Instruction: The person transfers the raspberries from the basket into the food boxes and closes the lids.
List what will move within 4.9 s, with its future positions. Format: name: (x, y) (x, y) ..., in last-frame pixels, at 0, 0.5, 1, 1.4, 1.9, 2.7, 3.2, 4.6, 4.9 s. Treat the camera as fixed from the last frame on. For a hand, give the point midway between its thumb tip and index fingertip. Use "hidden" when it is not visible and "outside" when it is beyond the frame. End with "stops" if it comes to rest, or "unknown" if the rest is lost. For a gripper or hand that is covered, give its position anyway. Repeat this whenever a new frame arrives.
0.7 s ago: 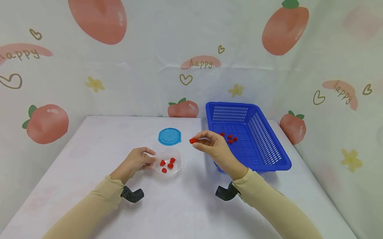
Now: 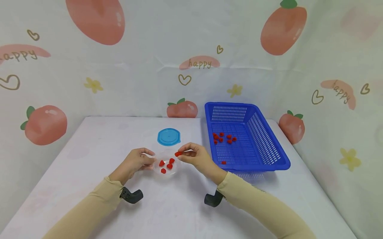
red raspberry: (178, 154) (176, 156) (175, 158) (176, 159) (174, 167) stops
right hand: (176, 155) (175, 158) (174, 159) (174, 161) (174, 161) (183, 156) (222, 116) (235, 130) (234, 133)

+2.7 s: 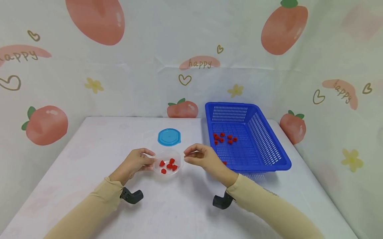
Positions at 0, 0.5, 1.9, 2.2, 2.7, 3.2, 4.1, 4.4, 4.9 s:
red raspberry: (235, 139) (235, 139) (235, 139) (235, 139) (235, 139) (235, 139) (236, 131) (235, 126) (230, 119)
right hand: (183, 156) (222, 116) (235, 130) (234, 133) (235, 138) (234, 140) (235, 131) (234, 126) (229, 119)

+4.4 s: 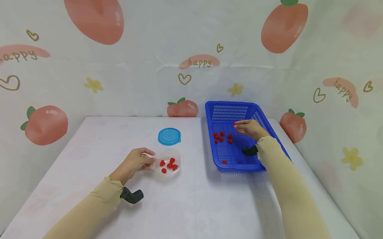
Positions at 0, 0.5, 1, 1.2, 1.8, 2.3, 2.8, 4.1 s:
red raspberry: (235, 125) (230, 118) (220, 120) (214, 122) (190, 142) (177, 159) (174, 159) (170, 171)
right hand: (234, 125) (229, 118) (218, 120) (212, 123) (188, 144) (173, 161) stops

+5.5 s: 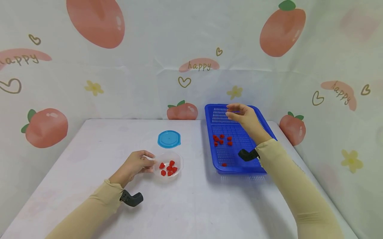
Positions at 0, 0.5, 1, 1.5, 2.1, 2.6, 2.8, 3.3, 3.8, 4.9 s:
red raspberry: (230, 143) (230, 143) (230, 143) (230, 143) (230, 143) (229, 143) (229, 141) (228, 134) (228, 123) (205, 125)
right hand: (225, 110) (234, 121) (235, 129) (231, 137) (229, 144) (229, 145) (229, 143) (227, 136) (227, 124) (203, 127)

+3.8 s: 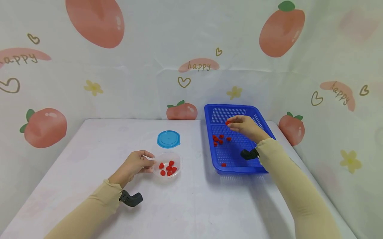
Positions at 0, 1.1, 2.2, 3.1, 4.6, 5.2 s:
red raspberry: (228, 123) (205, 125) (178, 156) (176, 161) (175, 169) (175, 169)
right hand: (227, 124) (203, 127) (175, 157) (175, 161) (200, 126) (226, 105)

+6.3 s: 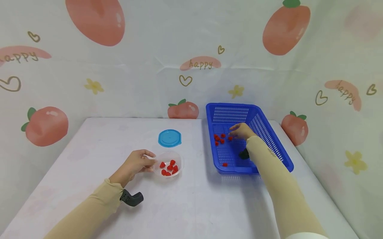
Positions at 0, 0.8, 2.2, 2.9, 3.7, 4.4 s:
red raspberry: (230, 139) (230, 138) (229, 116) (215, 121) (188, 142) (179, 158)
right hand: (229, 133) (229, 139) (227, 116) (212, 121) (187, 143) (176, 159)

